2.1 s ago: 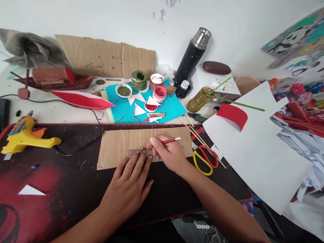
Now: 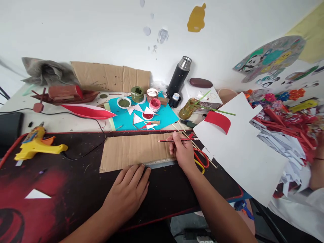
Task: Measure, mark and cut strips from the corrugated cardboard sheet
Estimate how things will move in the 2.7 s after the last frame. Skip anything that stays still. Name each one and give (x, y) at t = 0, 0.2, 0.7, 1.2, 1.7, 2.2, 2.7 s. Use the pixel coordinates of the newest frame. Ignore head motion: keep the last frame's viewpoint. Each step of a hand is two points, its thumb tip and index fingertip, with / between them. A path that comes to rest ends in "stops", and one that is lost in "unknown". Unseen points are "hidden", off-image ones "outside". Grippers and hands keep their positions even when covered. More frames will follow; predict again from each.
metal ruler: (156, 165) (155, 166) (158, 177) (158, 177) (155, 177) stops
red pencil: (178, 140) (176, 142) (171, 147) (170, 148) (173, 146) (173, 148) (171, 144)
left hand: (147, 179)/(150, 169) (147, 180)/(151, 169) (143, 185)/(152, 179) (143, 185)/(152, 179) (140, 186)/(149, 178) (131, 176)/(140, 166) (129, 176)/(139, 165)
right hand: (173, 130)/(167, 142) (170, 133)/(165, 144) (163, 139)/(160, 151) (162, 140)/(160, 151) (167, 137)/(164, 148) (167, 139)/(162, 150) (165, 134)/(161, 145)

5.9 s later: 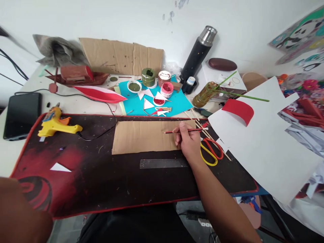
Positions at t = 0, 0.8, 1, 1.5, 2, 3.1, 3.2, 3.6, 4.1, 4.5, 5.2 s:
metal ruler: (164, 163) (164, 163) (164, 163) (165, 170) (143, 171) (128, 165) (128, 165) (128, 169) (129, 170) (155, 165) (160, 156)
right hand: (179, 120)/(173, 133) (181, 119)/(174, 133) (182, 118)/(174, 132) (187, 118)/(177, 131) (185, 120)/(176, 132) (186, 121)/(176, 134) (189, 119)/(178, 131) (183, 121)/(174, 132) (180, 122)/(173, 134) (180, 124)/(172, 135) (182, 125)/(172, 136)

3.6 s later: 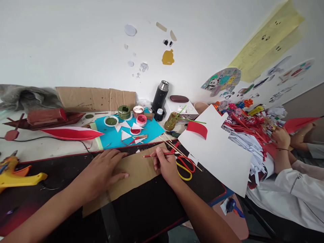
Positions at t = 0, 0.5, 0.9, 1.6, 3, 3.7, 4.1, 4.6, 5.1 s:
metal ruler: (108, 211) (109, 210) (137, 195) (142, 183) stops
red pencil: (161, 154) (160, 156) (159, 156) (160, 157) (157, 157) (154, 159) (153, 159) stops
left hand: (127, 171)/(127, 158) (113, 211)/(119, 192) (139, 185)/(140, 169) (139, 193)/(139, 171) (138, 193)/(140, 170) stops
right hand: (156, 146)/(152, 157) (154, 147)/(151, 158) (154, 148)/(150, 160) (156, 149)/(150, 160) (152, 151)/(144, 157) (147, 154)/(140, 156) (147, 155)/(140, 158) (145, 156)/(140, 159) (145, 156)/(139, 161)

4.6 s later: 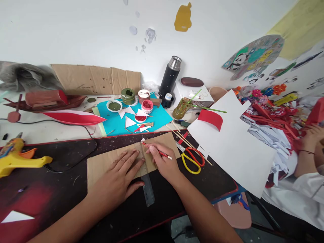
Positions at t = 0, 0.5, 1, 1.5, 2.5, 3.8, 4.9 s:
metal ruler: (145, 174) (145, 174) (146, 174) (145, 174) (131, 188) (130, 186) (104, 146)
red pencil: (157, 151) (157, 152) (161, 159) (165, 163) (164, 162) (168, 126) (155, 125)
left hand: (143, 182)/(145, 160) (143, 182)/(146, 159) (143, 182)/(145, 160) (143, 182)/(144, 160) (133, 183)/(134, 171) (127, 181)/(134, 170) (93, 155)/(95, 149)
right hand: (150, 146)/(144, 148) (150, 147)/(144, 151) (155, 152)/(147, 160) (159, 154)/(150, 165) (158, 154)/(150, 164) (164, 124)/(160, 122) (170, 128)/(170, 124)

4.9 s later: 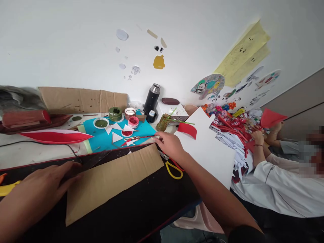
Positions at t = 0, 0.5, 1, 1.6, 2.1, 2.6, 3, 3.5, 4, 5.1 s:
flat corrugated cardboard strip: (118, 178) (118, 178) (118, 178) (115, 181) (113, 187) (114, 186) (117, 195) (117, 198) (117, 198) (92, 96)
metal ruler: (89, 164) (89, 166) (90, 163) (81, 167) (84, 166) (85, 166) (92, 167) (92, 167) (73, 174) (73, 174)
scissors with red and yellow handles: (171, 164) (170, 164) (170, 165) (171, 188) (169, 193) (153, 202) (131, 195) (134, 194) (134, 192) (146, 184)
left hand: (77, 173)/(78, 169) (98, 181)/(100, 170) (102, 179)/(96, 170) (96, 182)/(87, 178) (95, 182)/(85, 179) (94, 182)/(89, 180) (108, 183)/(101, 185) (90, 186)/(100, 185) (99, 190)/(97, 191) (82, 104)/(84, 106)
right hand: (155, 140)/(155, 136) (173, 165)/(170, 159) (174, 166)/(171, 161) (171, 189)/(169, 184) (172, 193)/(163, 189) (153, 201)/(148, 198) (127, 194)/(128, 192) (128, 192)/(131, 192) (129, 188)/(131, 190) (157, 171)/(127, 180)

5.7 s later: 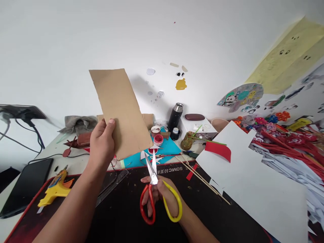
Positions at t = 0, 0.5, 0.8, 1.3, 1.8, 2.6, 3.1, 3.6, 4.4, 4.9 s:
flat corrugated cardboard strip: (122, 113) (120, 115) (127, 117) (126, 116) (129, 116) (130, 115) (130, 115) stops
scissors with red and yellow handles: (157, 188) (148, 186) (147, 185) (150, 184) (150, 183) (151, 184) stops
left hand: (115, 118)/(117, 120) (114, 118)/(116, 119) (121, 120)/(123, 121) (120, 120)/(123, 118) (124, 122)/(126, 120) (125, 122)/(128, 120) (126, 123)/(128, 120) (126, 124)/(129, 124) unknown
right hand: (158, 179)/(139, 181) (133, 186)/(133, 175) (132, 183)/(132, 175) (135, 184)/(135, 175) (136, 184)/(136, 176) (137, 183)/(138, 177) (142, 180)/(141, 183) (145, 178)/(143, 183) (145, 179)/(143, 185) (137, 186)/(138, 181)

